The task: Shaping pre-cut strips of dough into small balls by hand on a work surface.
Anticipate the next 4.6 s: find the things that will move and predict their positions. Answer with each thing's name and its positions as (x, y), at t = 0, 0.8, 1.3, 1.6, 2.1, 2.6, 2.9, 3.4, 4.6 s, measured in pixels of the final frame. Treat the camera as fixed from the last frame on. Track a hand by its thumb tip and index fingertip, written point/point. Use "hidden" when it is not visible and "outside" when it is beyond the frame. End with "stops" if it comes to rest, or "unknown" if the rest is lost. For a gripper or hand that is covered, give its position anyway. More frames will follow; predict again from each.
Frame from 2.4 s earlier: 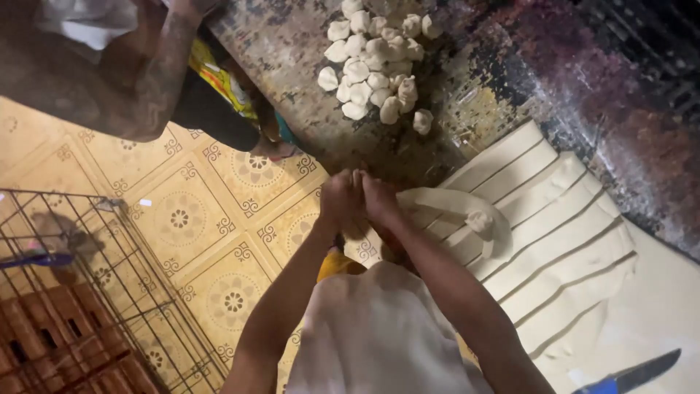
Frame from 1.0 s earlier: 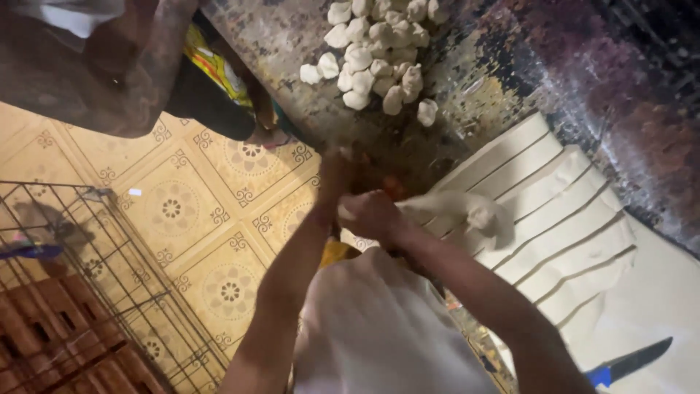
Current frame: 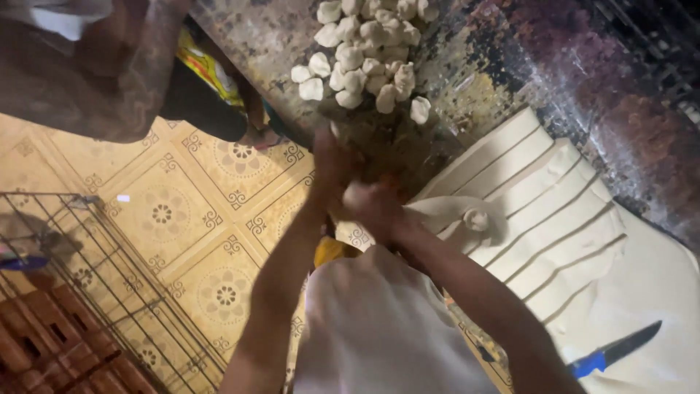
long dough strip: (443, 208) (447, 204) (455, 236) (456, 225) (450, 218) (452, 225) (445, 221) (432, 196) (369, 211)
small dough ball: hidden hidden hidden hidden hidden hidden (387, 182) (374, 138) (414, 121)
left hand: (359, 138)/(341, 115) (375, 154)/(363, 162) (396, 202)/(392, 199) (395, 173)/(386, 181) (376, 158)/(377, 150) (400, 197)/(396, 189) (397, 178)/(387, 183) (379, 128)/(365, 114) (390, 153)/(380, 147)
right hand: (363, 195)/(368, 187) (366, 199)/(378, 197) (401, 221)/(404, 193) (397, 202)/(397, 200) (386, 174)/(377, 157) (403, 213)/(408, 187) (402, 203)/(399, 202) (398, 169)/(413, 163) (365, 215)/(374, 206)

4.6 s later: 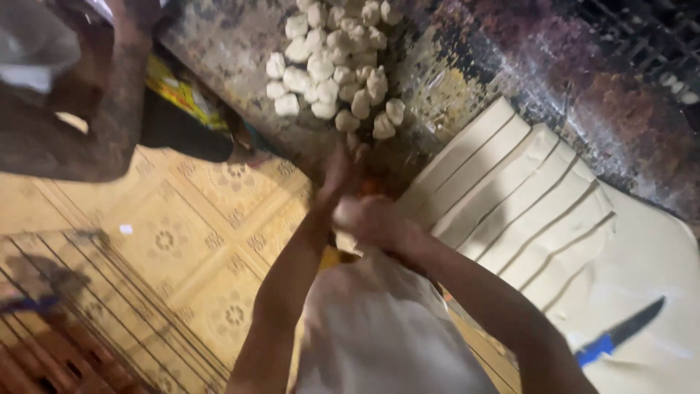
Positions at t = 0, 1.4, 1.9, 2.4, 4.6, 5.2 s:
long dough strip: (350, 217) (341, 221) (375, 188) (333, 233) hidden hidden
long dough strip: (492, 184) (492, 184) (492, 184) (492, 184) (539, 189) (447, 188)
left hand: (364, 158)/(355, 152) (374, 155)/(351, 135) (382, 185)/(374, 193) (374, 148)/(358, 141) (541, 145)/(552, 126) (363, 163)/(358, 152)
right hand: (346, 221)/(354, 212) (341, 232)/(350, 220) (388, 211)/(385, 177) (365, 218)/(362, 206) (574, 169)/(591, 147) (485, 199)/(506, 193)

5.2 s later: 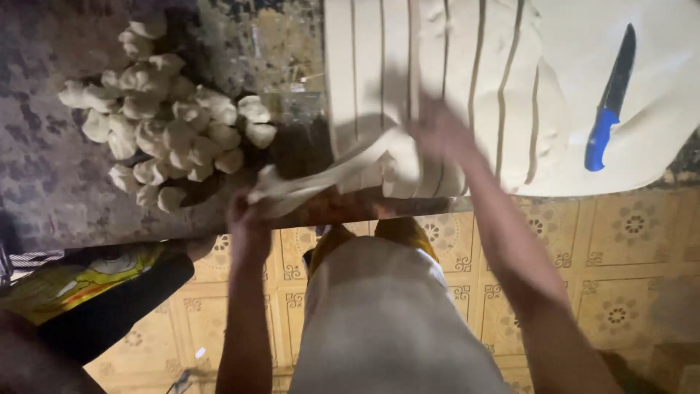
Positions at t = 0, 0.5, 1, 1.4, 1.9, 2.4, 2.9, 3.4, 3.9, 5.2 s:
long dough strip: (345, 170) (307, 178) (338, 158) (316, 180) (346, 169) (340, 190) (348, 183) (349, 183) (372, 178) (383, 180)
left hand: (269, 198)/(255, 194) (286, 185)/(269, 174) (300, 220)/(283, 197) (277, 214)/(243, 193) (292, 217)/(288, 214) (271, 229)/(282, 237) (309, 227)/(298, 218) (290, 215)/(298, 223) (321, 215)/(313, 207) (320, 204)/(317, 209)
right hand: (396, 121)/(411, 90) (358, 220)/(359, 194) (309, 216)/(306, 185) (286, 214)/(273, 186) (313, 236)/(290, 211) (308, 239)/(309, 228) (326, 235)/(299, 228) (324, 226)/(325, 221) (324, 230)/(298, 220) (340, 221)/(319, 208)

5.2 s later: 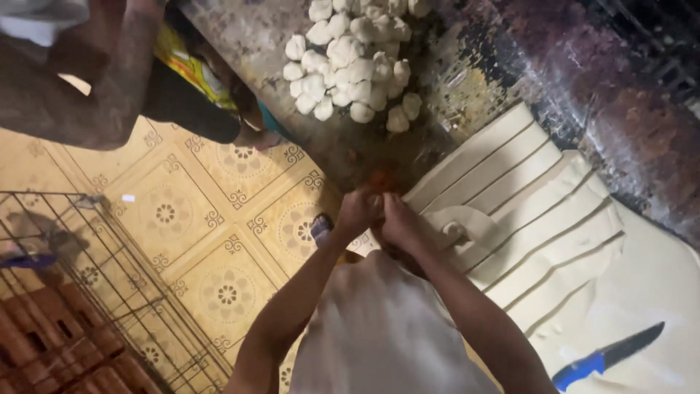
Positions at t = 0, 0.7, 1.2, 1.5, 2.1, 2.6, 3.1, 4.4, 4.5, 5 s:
long dough strip: (454, 221) (437, 210) (442, 217) (442, 217) (439, 216) (434, 224) (412, 208) (403, 203) (409, 202) (401, 196)
left hand: (380, 194)/(372, 195) (362, 150)/(342, 136) (387, 192)/(378, 195) (383, 174)/(373, 184) (385, 198)/(386, 190) (397, 176)/(388, 185) (395, 171)/(391, 155) (403, 205)/(398, 189) (407, 200)/(403, 186) (403, 179)/(394, 178)
right hand: (386, 216)/(380, 195) (356, 202)/(369, 199) (376, 220)/(387, 199) (378, 215)/(384, 214) (391, 212)/(393, 199) (388, 211)/(397, 206) (384, 195)/(391, 168) (410, 213)/(397, 188) (423, 214)/(410, 193) (406, 205)/(404, 199)

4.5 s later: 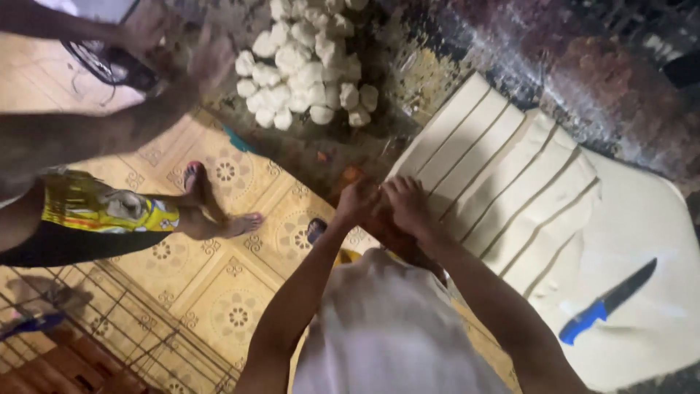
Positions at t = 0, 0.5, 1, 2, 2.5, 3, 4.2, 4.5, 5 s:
long dough strip: (383, 199) (372, 194) (336, 206) (355, 209) (372, 214) (360, 191) hidden hidden hidden
long dough strip: (494, 177) (494, 177) (494, 177) (494, 177) (494, 177) (494, 177) (494, 177) (491, 183) (389, 194)
left hand: (382, 197)/(376, 184) (370, 178)/(363, 178) (355, 150)/(335, 128) (357, 156)/(354, 159) (380, 213)/(379, 203) (365, 182)/(360, 181) (491, 176)/(486, 174) (539, 142)/(551, 126) (332, 170)/(329, 151)
right hand: (398, 208)/(381, 190) (378, 203)/(376, 197) (346, 222)/(346, 203) (348, 223)/(357, 215) (383, 227)/(374, 203) (369, 214)/(368, 203) (550, 198)/(568, 173) (562, 146)/(566, 130) (432, 226)/(460, 216)

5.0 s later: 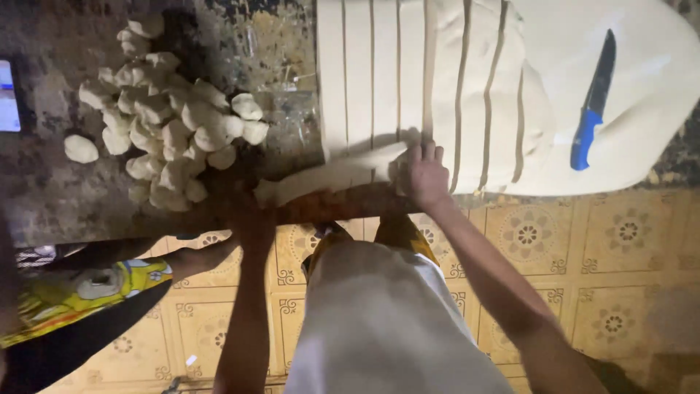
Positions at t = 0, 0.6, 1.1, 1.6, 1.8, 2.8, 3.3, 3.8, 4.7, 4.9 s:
long dough strip: (339, 172) (346, 165) (355, 146) (362, 137) (367, 137) (365, 138) (376, 132) (382, 129) (400, 149) (399, 144)
small dough ball: hidden hidden hidden hidden hidden (286, 208) (180, 42) stops
left hand: (275, 196)/(257, 183) (318, 201)/(293, 182) (262, 167)/(228, 158) (287, 204)/(273, 196) (298, 204)/(291, 201) (288, 186)/(267, 168) (291, 171)/(302, 185) (317, 180)/(304, 163) (305, 164)/(283, 149) (328, 166)/(316, 161)
right hand: (395, 173)/(410, 143) (375, 151)/(383, 151) (258, 169)/(247, 138) (296, 222)/(280, 200) (314, 223)/(297, 203) (295, 219)/(277, 204) (323, 201)/(325, 193) (316, 197)/(294, 176) (314, 181)/(293, 176) (343, 182)/(317, 166)

